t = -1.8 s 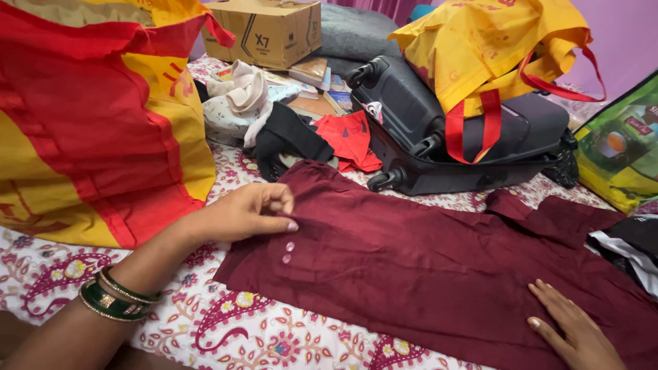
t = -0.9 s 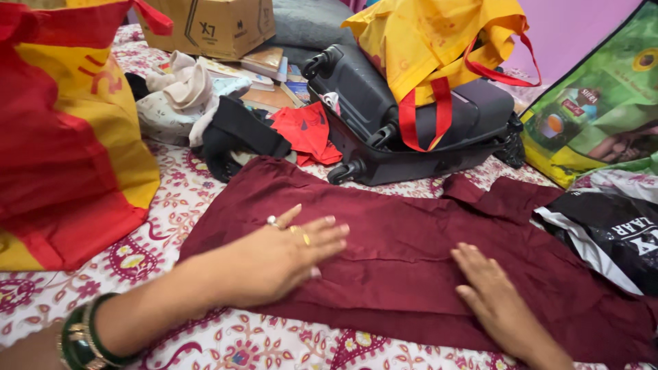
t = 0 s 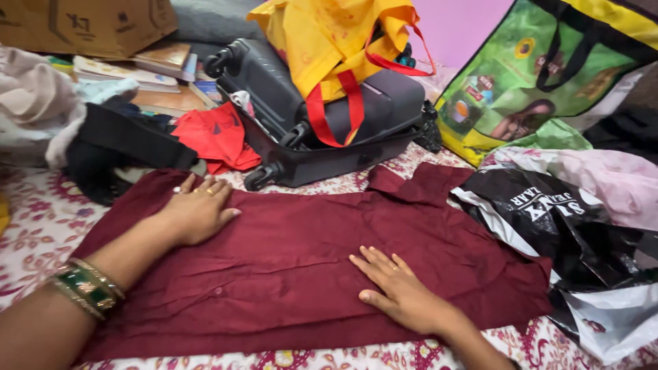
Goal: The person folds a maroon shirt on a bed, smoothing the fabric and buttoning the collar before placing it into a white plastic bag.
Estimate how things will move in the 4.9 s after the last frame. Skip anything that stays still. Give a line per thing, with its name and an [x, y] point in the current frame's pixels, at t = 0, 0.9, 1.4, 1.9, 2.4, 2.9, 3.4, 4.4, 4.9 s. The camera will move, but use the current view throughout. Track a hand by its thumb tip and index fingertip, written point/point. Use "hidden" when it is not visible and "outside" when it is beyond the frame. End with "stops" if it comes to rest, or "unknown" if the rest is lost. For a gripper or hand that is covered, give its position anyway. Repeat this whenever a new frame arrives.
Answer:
maroon shirt: [324, 262] [302, 273] [315, 285] [322, 305] [326, 295] [306, 294] [292, 288] [302, 290] [320, 296]
left hand: [238, 213]/[229, 181] [198, 206]/[190, 190] [172, 199]/[178, 179] [147, 300]/[170, 279] [120, 223]/[98, 226] [114, 252]/[87, 260] [108, 250]/[105, 228] [167, 205]/[169, 193] [241, 282]/[257, 246]
right hand: [363, 297]/[355, 260] [485, 160]/[488, 155] unknown

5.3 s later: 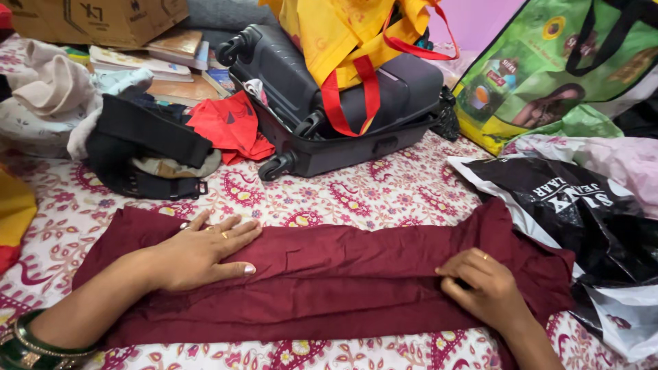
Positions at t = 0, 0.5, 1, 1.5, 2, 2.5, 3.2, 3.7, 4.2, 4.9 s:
maroon shirt: [339, 280] [341, 280] [346, 282] [350, 286] [348, 300] [357, 300] [354, 307] [367, 307] [371, 305] [360, 307]
left hand: [247, 270]/[260, 228] [242, 277]/[246, 216] [242, 279]/[246, 221] [243, 284]/[247, 225] [458, 275]/[471, 236] [463, 292]/[460, 239] [464, 291]/[443, 233] [465, 304]/[475, 262] [461, 309]/[469, 268] [463, 309]/[461, 251]
right hand: [444, 280]/[445, 273] [421, 260]/[419, 255] [402, 268]/[418, 238] [512, 294]/[532, 286] [536, 335]/[540, 312] [515, 204]/[541, 225] [579, 230]/[570, 239] [526, 228]/[534, 215] [479, 241]/[481, 213] [501, 237]/[507, 229]

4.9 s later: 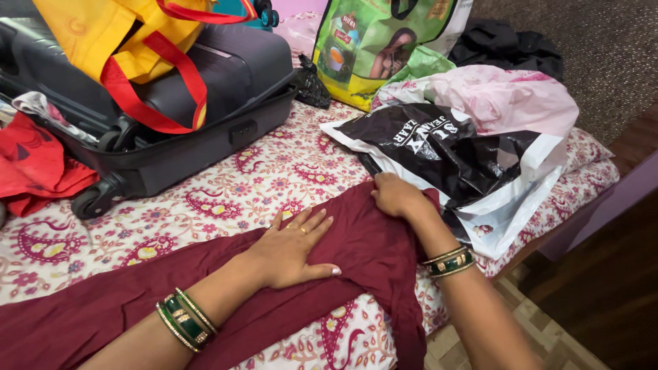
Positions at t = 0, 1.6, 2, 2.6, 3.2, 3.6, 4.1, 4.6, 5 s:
maroon shirt: [247, 310] [224, 282] [226, 286] [185, 309] [193, 297] [193, 294] [196, 274] [211, 282] [216, 273]
left hand: [336, 274]/[327, 217] [388, 339]/[398, 280] [386, 342]/[400, 281] [383, 301]/[368, 292] [369, 284]/[363, 299] [365, 288]/[360, 305] outside outside outside
right hand: [369, 188]/[376, 179] [471, 350]/[454, 343] outside [146, 215]/[123, 179] [373, 245]/[353, 221] [342, 210]/[340, 211] [330, 214]/[328, 210] [332, 201]/[336, 201] [328, 199]/[342, 200]

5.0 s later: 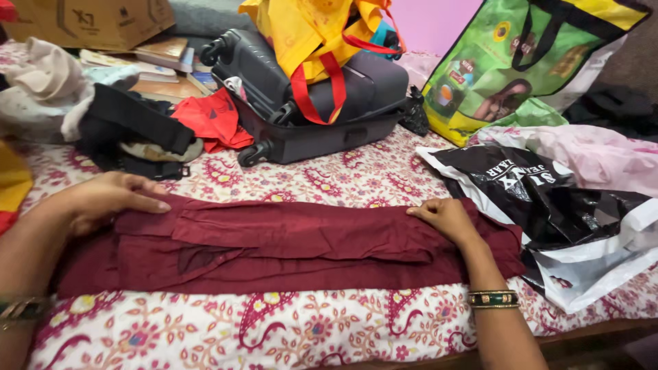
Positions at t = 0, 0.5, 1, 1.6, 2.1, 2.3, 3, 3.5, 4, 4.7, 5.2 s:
maroon shirt: [303, 245] [305, 247] [293, 267] [320, 237] [315, 229] [318, 224] [307, 239] stops
left hand: [162, 209]/[164, 204] [147, 203]/[138, 188] [369, 240]/[376, 223] [408, 290]/[403, 280] [407, 265]/[424, 262] [416, 241]/[422, 236] [417, 282]/[407, 227] [413, 284]/[405, 235] [325, 258]/[300, 207] [161, 253]/[152, 211] [135, 233]/[99, 198]
right hand: [412, 211]/[424, 217] [407, 214]/[416, 217] [410, 215]/[421, 216] [419, 203]/[433, 206] [453, 184]/[451, 184] [461, 210]/[460, 203] [436, 232]/[438, 212] [389, 230]/[391, 211] [386, 232]/[392, 207] [387, 229]/[392, 206] [147, 249]/[179, 209]

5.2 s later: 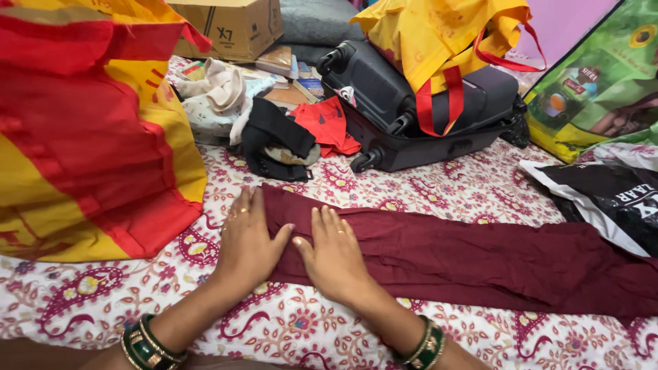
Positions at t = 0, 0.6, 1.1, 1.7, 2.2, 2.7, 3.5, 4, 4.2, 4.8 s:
maroon shirt: [432, 257] [439, 259] [430, 257] [496, 266] [506, 265] [501, 264] [505, 269] [503, 266] [509, 267] [365, 256]
left hand: [290, 224]/[265, 191] [296, 220]/[271, 195] [295, 229]/[268, 209] [504, 190]/[482, 183] [460, 252]/[461, 223] [457, 271]/[466, 238] [427, 246]/[403, 184] [417, 217]/[413, 217] [419, 225]/[402, 209] [256, 223]/[236, 170]
right hand: [296, 239]/[318, 208] [294, 240]/[312, 210] [340, 244]/[354, 218] [439, 253]/[420, 233] [462, 248]/[438, 218] [458, 300]/[448, 292] [474, 248]/[476, 228] [475, 249]/[474, 229] [474, 247]/[475, 228] [330, 241]/[345, 214]

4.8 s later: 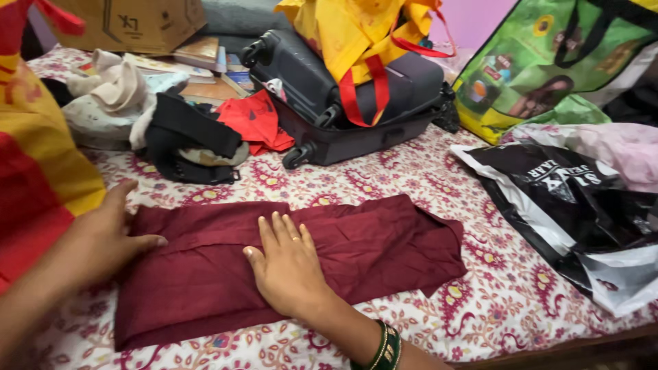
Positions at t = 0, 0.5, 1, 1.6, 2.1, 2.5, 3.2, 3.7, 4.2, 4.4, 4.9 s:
maroon shirt: [288, 262] [293, 260] [293, 260] [299, 264] [360, 256] [404, 246] [397, 248] [400, 238] [394, 252] [396, 250] [384, 247]
left hand: [162, 240]/[130, 181] [259, 262]/[259, 219] [247, 268]/[253, 222] [146, 258]/[125, 225] [300, 191]/[302, 167] [387, 249]/[396, 213] [392, 275]/[392, 221] [390, 264]/[388, 207] [381, 284]/[386, 224] [380, 282]/[386, 222] [357, 229]/[331, 208]
right hand: [248, 251]/[266, 218] [282, 266]/[287, 233] [184, 263]/[200, 213] [253, 253]/[267, 219] [323, 236]/[301, 221] [393, 232]/[374, 203] [443, 210]/[456, 205] [428, 197]/[440, 190] [428, 214]/[443, 211] [416, 209]/[418, 184] [411, 222]/[419, 204]

